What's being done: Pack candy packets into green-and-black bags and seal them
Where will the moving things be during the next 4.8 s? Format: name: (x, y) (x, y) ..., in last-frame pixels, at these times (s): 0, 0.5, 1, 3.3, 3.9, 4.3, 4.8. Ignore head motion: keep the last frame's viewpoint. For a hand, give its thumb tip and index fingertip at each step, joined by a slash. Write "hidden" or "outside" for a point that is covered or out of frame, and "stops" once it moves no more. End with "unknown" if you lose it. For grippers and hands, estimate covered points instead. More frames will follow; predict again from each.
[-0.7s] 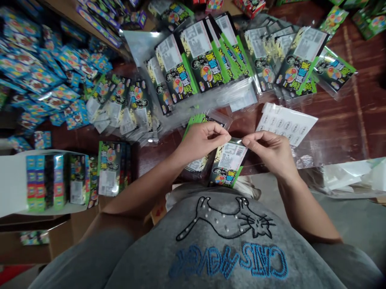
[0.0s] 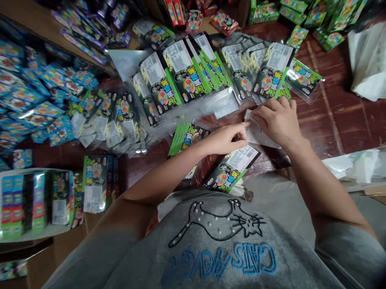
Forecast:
green-and-black bag: (232, 168) (232, 168) (232, 168) (207, 177) (207, 182) (211, 181) (206, 183)
white sticker sheet: (262, 131) (262, 133) (258, 135) (243, 143) stops
left hand: (244, 143)/(244, 144) (243, 141)/(244, 141) (237, 141)/(236, 140) (189, 163)/(189, 155) (196, 167)/(196, 166) (199, 173)/(197, 170) (197, 174)/(198, 168)
right hand: (253, 115)/(253, 114) (257, 119)/(253, 98) (250, 130)/(279, 84) unknown

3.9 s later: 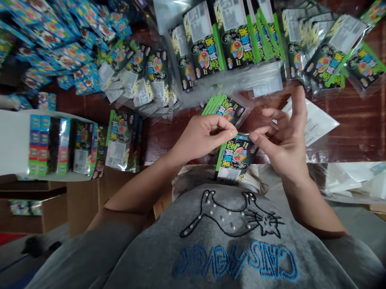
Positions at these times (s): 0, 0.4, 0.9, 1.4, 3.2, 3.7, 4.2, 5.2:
green-and-black bag: (235, 159) (237, 159) (233, 160) (109, 137) (114, 133) stops
green-and-black bag: (224, 111) (224, 111) (224, 111) (224, 111) (200, 120) (207, 119) (204, 114) (204, 114)
purple candy packet: hidden hidden hidden hidden hidden hidden outside (262, 123)
left hand: (237, 136)/(234, 137) (236, 144)/(233, 142) (235, 145)/(235, 139) (84, 106)/(89, 103) (196, 114)/(199, 120) (156, 94)/(150, 85) (83, 69)/(56, 70) (240, 129)/(260, 99)
right hand: (250, 142)/(307, 87) (266, 149)/(308, 94) (244, 142)/(241, 107) unknown

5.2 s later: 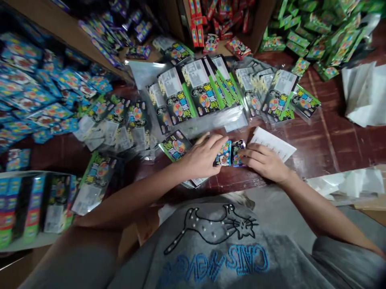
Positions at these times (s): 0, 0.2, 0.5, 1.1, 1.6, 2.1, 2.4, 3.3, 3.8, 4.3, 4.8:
green-and-black bag: (182, 156) (182, 156) (182, 156) (182, 156) (182, 156) (182, 156) (182, 156) (186, 176) (180, 184) (177, 184) (182, 181)
blue candy packet: (223, 153) (222, 152) (222, 135) (218, 153) (218, 153) (218, 153) (218, 153) (218, 153) (212, 152) (205, 179) (208, 172)
purple candy packet: (238, 153) (240, 153) (236, 154) (230, 158) (230, 158) (230, 158) (230, 158) (230, 154) (224, 156) (226, 163) (221, 174)
red candy packet: hidden hidden hidden (243, 40) (244, 43) (272, 134) hidden hidden hidden (231, 162) (231, 162)
green candy packet: (300, 67) (300, 67) (300, 67) (300, 66) (325, 58) (312, 140) (265, 156) (274, 152) stops
left hand: (219, 162)/(231, 137) (225, 159)/(220, 143) (218, 142)/(218, 136) (243, 80)/(243, 63) (248, 59)/(246, 20) (259, 146)/(273, 142) (260, 164)/(269, 161) (188, 189)/(199, 165) (188, 195)/(186, 170) (187, 192)/(182, 168) (191, 192)/(187, 166)
right hand: (247, 161)/(239, 160) (249, 160)/(244, 160) (243, 161)/(240, 164) (297, 84)/(300, 61) (304, 71)/(330, 50) (320, 140)/(317, 130) (274, 160)/(281, 150) (229, 175)/(224, 139) (213, 167)/(216, 148) (206, 193)/(199, 176) (227, 186)/(219, 164)

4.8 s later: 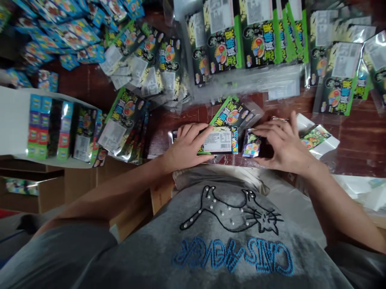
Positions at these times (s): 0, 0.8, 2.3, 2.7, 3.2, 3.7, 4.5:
green-and-black bag: (206, 140) (218, 139) (235, 138) (246, 150) (253, 138) (240, 147) (243, 157)
purple candy packet: (252, 143) (260, 137) hidden hidden hidden hidden hidden
red candy packet: (279, 122) (279, 122) (267, 121) (278, 139) hidden hidden hidden
green candy packet: (315, 137) (315, 137) (305, 138) (286, 125) (276, 107) hidden hidden
left hand: (211, 156)/(214, 127) (220, 153)/(227, 125) (239, 146)/(239, 112) (252, 144)/(244, 139) (255, 132)/(247, 126) (238, 141)/(235, 115) (239, 133)/(238, 128)
right hand: (252, 158)/(252, 132) (255, 153)/(261, 122) (293, 153)/(321, 117) (291, 144)/(297, 107) (278, 140)/(282, 86) (257, 136)/(269, 120) (255, 133)/(257, 133)

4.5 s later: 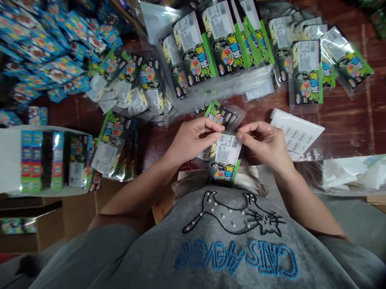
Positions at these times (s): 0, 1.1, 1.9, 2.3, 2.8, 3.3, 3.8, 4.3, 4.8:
white sticker sheet: (296, 133) (291, 135) (311, 128) (310, 134) (316, 132) (296, 132) (292, 134) (291, 135) (292, 138)
green-and-black bag: (225, 157) (267, 143) (267, 143) (267, 143) (267, 143) (267, 143) (267, 143) (267, 143) (235, 151)
left hand: (222, 136)/(220, 131) (258, 135)/(264, 111) (300, 112)/(276, 127) (292, 122)/(288, 120) (300, 117)/(279, 127) (283, 131)/(282, 125) (278, 147)/(285, 147) (273, 149)/(289, 147) (226, 124)/(230, 121)
right hand: (236, 133)/(239, 133) (296, 137)/(304, 124) (321, 125)/(311, 138) (313, 133)/(311, 133) (317, 129)/(313, 137) (300, 130)/(299, 133) (305, 129)/(299, 123) (304, 134)/(301, 136) (302, 137)/(313, 109)

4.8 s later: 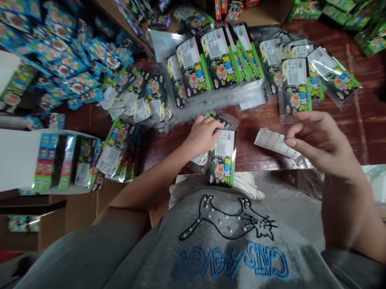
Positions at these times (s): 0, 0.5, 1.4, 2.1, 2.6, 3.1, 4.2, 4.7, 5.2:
green-and-black bag: (223, 157) (194, 168) (196, 124) (174, 167) (159, 170) (179, 163) (81, 160) hidden hidden
stack of filled candy bags: (125, 153) (125, 153) (125, 153) (125, 153) (125, 153) (125, 153) (127, 151) (112, 161) (113, 174)
left hand: (221, 132)/(225, 130) (216, 141)/(219, 137) (187, 142)/(178, 119) (202, 147)/(203, 143) (206, 145)/(207, 144) (211, 150)/(210, 147) (148, 177)/(126, 166) (131, 184)/(110, 178) (129, 193)/(90, 181)
right hand: (286, 146)/(293, 120) (219, 148)/(212, 118) (243, 136)/(269, 108) (226, 148)/(232, 120) (219, 146)/(230, 110) (229, 147)/(229, 128) (114, 128)/(113, 117) (120, 161)/(100, 126) (136, 168)/(107, 164)

